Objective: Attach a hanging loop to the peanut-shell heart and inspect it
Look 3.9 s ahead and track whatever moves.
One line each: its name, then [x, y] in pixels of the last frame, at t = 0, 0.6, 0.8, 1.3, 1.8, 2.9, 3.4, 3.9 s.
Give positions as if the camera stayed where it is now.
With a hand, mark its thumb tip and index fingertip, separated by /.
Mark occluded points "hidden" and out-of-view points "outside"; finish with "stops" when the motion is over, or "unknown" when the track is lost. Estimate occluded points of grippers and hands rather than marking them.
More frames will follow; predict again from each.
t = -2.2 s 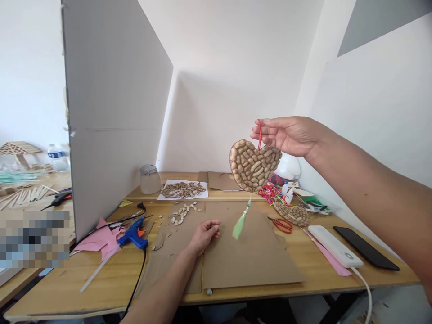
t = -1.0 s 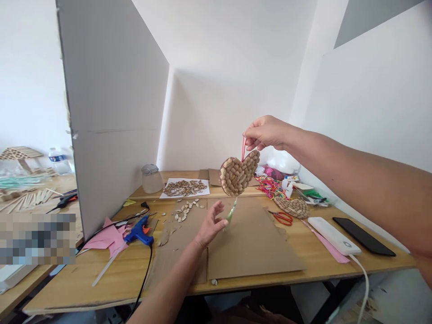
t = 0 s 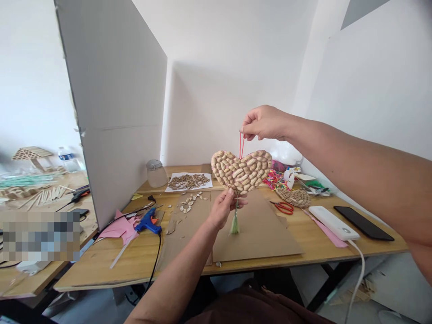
peanut-shell heart with red loop and green tassel: [240, 174] [249, 159] [255, 150] [268, 144] [268, 146] [268, 156] [262, 184] [246, 198]
left hand: [233, 189]/[242, 192] [221, 210]/[222, 208] [223, 213]/[223, 210] [224, 215]/[225, 212] [224, 215]/[226, 214] [222, 213]/[223, 211] [236, 196]/[249, 184] [244, 209]/[246, 205]
right hand: [239, 135]/[244, 132] [243, 116]/[253, 113] [251, 108]/[259, 104] [264, 102]/[273, 96] [267, 103]/[273, 99] [265, 105]/[271, 104] [254, 139]/[259, 140] [239, 166]/[243, 167]

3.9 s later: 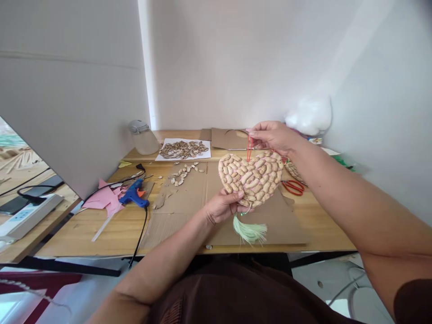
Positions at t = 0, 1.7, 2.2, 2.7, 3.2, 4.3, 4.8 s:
peanut-shell heart with red loop and green tassel: [250, 179] [229, 167] [231, 171] [235, 173] stops
left hand: [246, 193]/[249, 186] [232, 185]/[228, 173] [235, 186]/[232, 174] [239, 191]/[237, 182] [237, 188]/[236, 178] [241, 191]/[236, 184] [240, 189]/[236, 180]

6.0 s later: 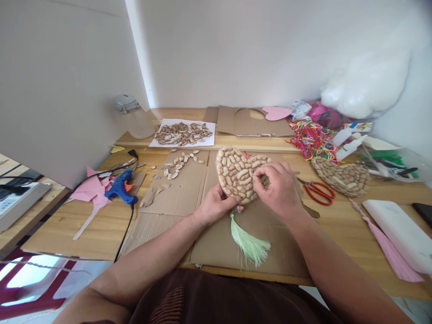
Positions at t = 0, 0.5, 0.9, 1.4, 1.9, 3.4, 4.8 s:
peanut-shell heart with red loop and green tassel: [242, 175] [241, 176] [240, 175] [241, 175] [237, 171] [238, 167] [233, 165]
left hand: [244, 198]/[241, 184] [243, 197]/[241, 182] [244, 198]/[241, 185] [243, 198]/[241, 184] [238, 192]/[235, 177] [234, 194]/[233, 178] [231, 187]/[230, 170]
right hand: [258, 176]/[257, 178] [255, 175]/[255, 176] [255, 175]/[255, 177] [259, 174]/[259, 175] [270, 165]/[268, 165] [333, 197]/[334, 201] [267, 172]/[267, 175]

